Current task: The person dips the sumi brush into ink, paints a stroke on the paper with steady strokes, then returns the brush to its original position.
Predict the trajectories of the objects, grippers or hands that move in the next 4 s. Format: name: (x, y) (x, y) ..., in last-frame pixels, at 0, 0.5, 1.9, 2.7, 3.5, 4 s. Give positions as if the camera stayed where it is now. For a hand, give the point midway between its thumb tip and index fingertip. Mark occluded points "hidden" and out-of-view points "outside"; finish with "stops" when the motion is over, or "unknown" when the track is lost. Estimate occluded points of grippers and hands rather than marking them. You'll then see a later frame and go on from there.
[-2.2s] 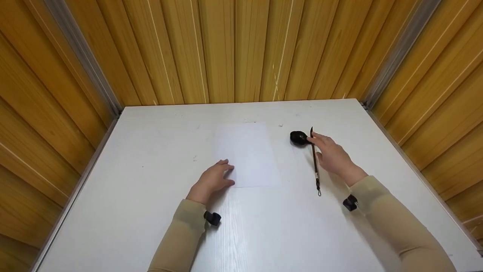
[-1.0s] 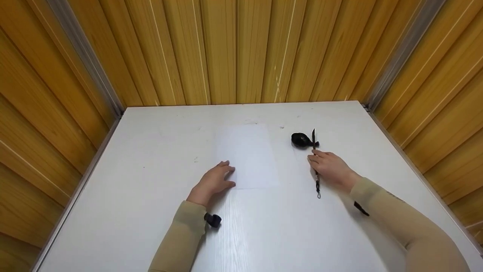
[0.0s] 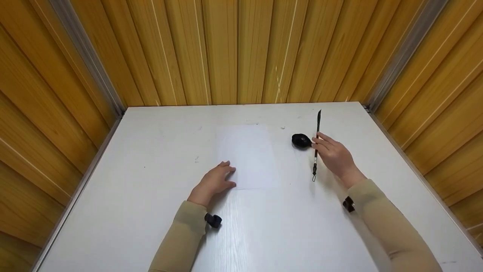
dark sumi brush with hanging loop: (316, 144) (336, 122) (345, 143) (345, 142) (344, 144) (345, 140)
right hand: (318, 147) (336, 123) (348, 144) (348, 142) (348, 144) (349, 140)

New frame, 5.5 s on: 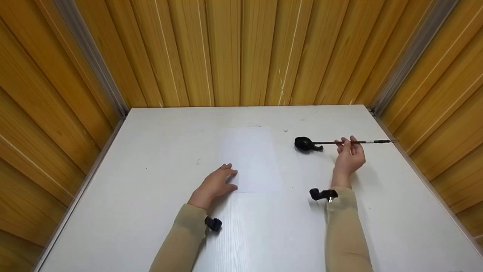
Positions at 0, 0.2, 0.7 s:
dark sumi brush with hanging loop: (349, 142) (348, 138) (340, 134)
right hand: (352, 140) (352, 136) (344, 131)

